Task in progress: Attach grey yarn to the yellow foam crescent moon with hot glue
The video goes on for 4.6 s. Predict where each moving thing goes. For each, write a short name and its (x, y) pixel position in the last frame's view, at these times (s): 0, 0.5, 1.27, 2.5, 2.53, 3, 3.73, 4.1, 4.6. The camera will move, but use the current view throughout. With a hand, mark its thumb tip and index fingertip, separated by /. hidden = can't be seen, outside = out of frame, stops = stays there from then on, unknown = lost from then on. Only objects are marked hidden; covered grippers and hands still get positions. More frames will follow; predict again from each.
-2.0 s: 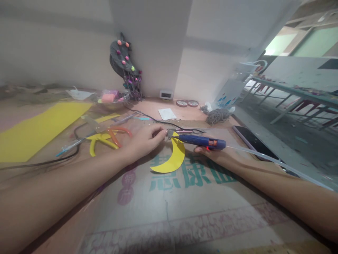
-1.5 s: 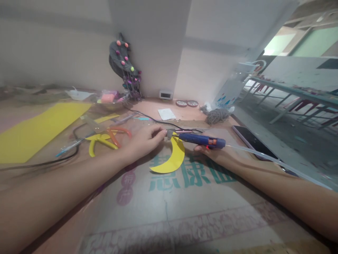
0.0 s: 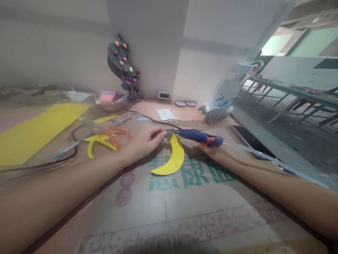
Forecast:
blue hot glue gun: (201, 138) (215, 118) (178, 106) stops
yellow foam crescent moon: (176, 160) (176, 159) (177, 162) (177, 161) (177, 162) (178, 168) (175, 164) stops
grey yarn strand: hidden (183, 133) hidden hidden hidden (173, 142) (177, 148) stops
left hand: (167, 133)/(164, 141) (166, 133)/(164, 141) (168, 135)/(165, 144) (168, 135)/(164, 144) (168, 135)/(164, 144) (170, 139)/(167, 148) (168, 136)/(163, 145) stops
right hand: (191, 143)/(195, 142) (210, 122)/(203, 135) (177, 112)/(180, 111) (190, 125)/(176, 125) (190, 125)/(176, 125) (174, 135)/(164, 130) (185, 148)/(184, 154) (191, 133)/(183, 129) (183, 140)/(178, 128)

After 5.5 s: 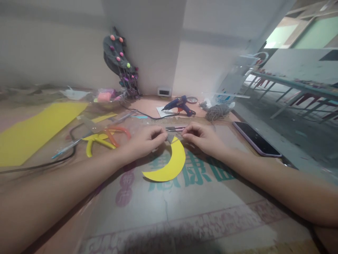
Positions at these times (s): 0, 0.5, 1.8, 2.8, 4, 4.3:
yellow foam crescent moon: (176, 164) (178, 171) (179, 150) (177, 165) (177, 148) (177, 147)
grey yarn strand: (178, 140) (179, 139) (168, 128) (176, 138) (179, 125) (181, 127)
left hand: (168, 135)/(163, 144) (170, 139)/(166, 148) (165, 125)/(164, 135) (171, 136)/(169, 143) (163, 122)/(161, 133) (161, 122)/(160, 132)
right hand: (183, 135)/(184, 136) (182, 134)/(182, 136) (182, 134)/(185, 143) (182, 135)/(178, 134) (188, 124)/(184, 127) (185, 128)/(183, 133)

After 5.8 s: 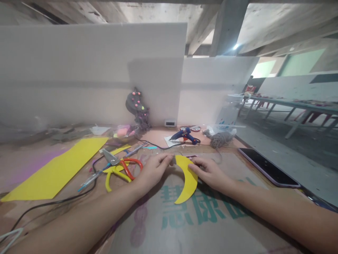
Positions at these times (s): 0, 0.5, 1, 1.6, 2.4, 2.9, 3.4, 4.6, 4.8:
yellow foam crescent moon: (190, 179) (190, 179) (190, 180) (191, 179) (190, 180) (189, 180) (189, 181) (194, 173) (194, 169)
grey yarn strand: (173, 160) (168, 160) (171, 159) (171, 159) (173, 159) (173, 161) (171, 160) (173, 155) (175, 153)
left hand: (173, 156)/(177, 161) (162, 148)/(165, 153) (168, 153)/(168, 157) (166, 150)/(168, 157) (173, 156)/(173, 161) (175, 161)/(176, 160) (165, 150)/(171, 156) (166, 152)/(167, 162) (171, 157)/(171, 160)
right hand: (188, 165)/(193, 174) (188, 164)/(194, 173) (187, 164)/(192, 173) (189, 163)/(193, 172) (187, 166)/(192, 174) (188, 167)/(192, 174) (187, 166)/(192, 174) (192, 158)/(196, 167) (192, 156)/(196, 165)

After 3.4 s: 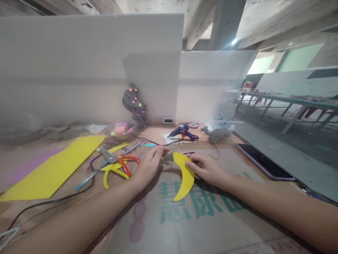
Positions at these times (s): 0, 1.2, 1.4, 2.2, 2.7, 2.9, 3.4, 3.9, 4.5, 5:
yellow foam crescent moon: (187, 176) (192, 169) (192, 165) (200, 141) (191, 154) (191, 155) (187, 147) (189, 145) (190, 145) (193, 148)
grey yarn strand: (169, 157) (171, 152) (173, 150) (179, 160) (184, 167) (182, 167) (181, 162) (178, 162) stops
left hand: (163, 147)/(170, 153) (164, 149)/(165, 159) (169, 154)/(169, 157) (170, 153)/(172, 157) (173, 155)/(171, 165) (174, 156)/(171, 163) (168, 150)/(166, 156) (170, 150)/(169, 155) (171, 151)/(171, 158) (174, 154)/(171, 159)
right hand: (185, 162)/(190, 170) (190, 155)/(194, 163) (190, 152)/(194, 161) (204, 145)/(206, 147) (197, 164)/(195, 167) (195, 166)/(193, 168) (191, 162)/(198, 165) (180, 164)/(177, 162) (177, 176)/(174, 175) (176, 172)/(175, 174)

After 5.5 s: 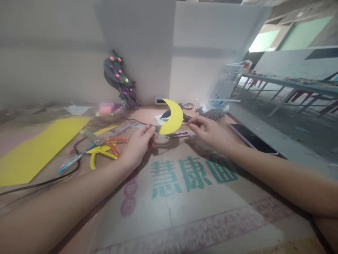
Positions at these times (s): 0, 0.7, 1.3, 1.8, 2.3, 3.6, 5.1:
blue hot glue gun: (167, 114) (167, 114) (167, 114) (173, 108) (174, 105) (187, 141) hidden
yellow foam crescent moon: (176, 119) (178, 123) (183, 132) (184, 133) (183, 133) (177, 128) (177, 127)
grey yarn strand: (184, 124) (185, 132) (191, 123) (166, 137) (165, 137) (162, 133) (162, 134)
left hand: (157, 127)/(155, 134) (158, 128)/(157, 135) (163, 133)/(160, 140) (163, 133)/(161, 141) (162, 133)/(161, 140) (159, 130)/(157, 139) (159, 131)/(157, 139)
right hand: (190, 126)/(188, 127) (190, 129)/(187, 129) (192, 123)/(193, 126) (181, 120)/(180, 114) (174, 113)/(178, 114) (186, 147)/(188, 146) unknown

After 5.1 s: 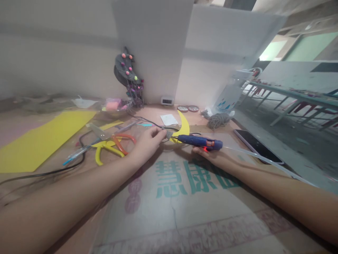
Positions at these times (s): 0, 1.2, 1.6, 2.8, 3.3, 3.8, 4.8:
blue hot glue gun: hidden (200, 141) (201, 140) (202, 139) (201, 138) (201, 135) (180, 110)

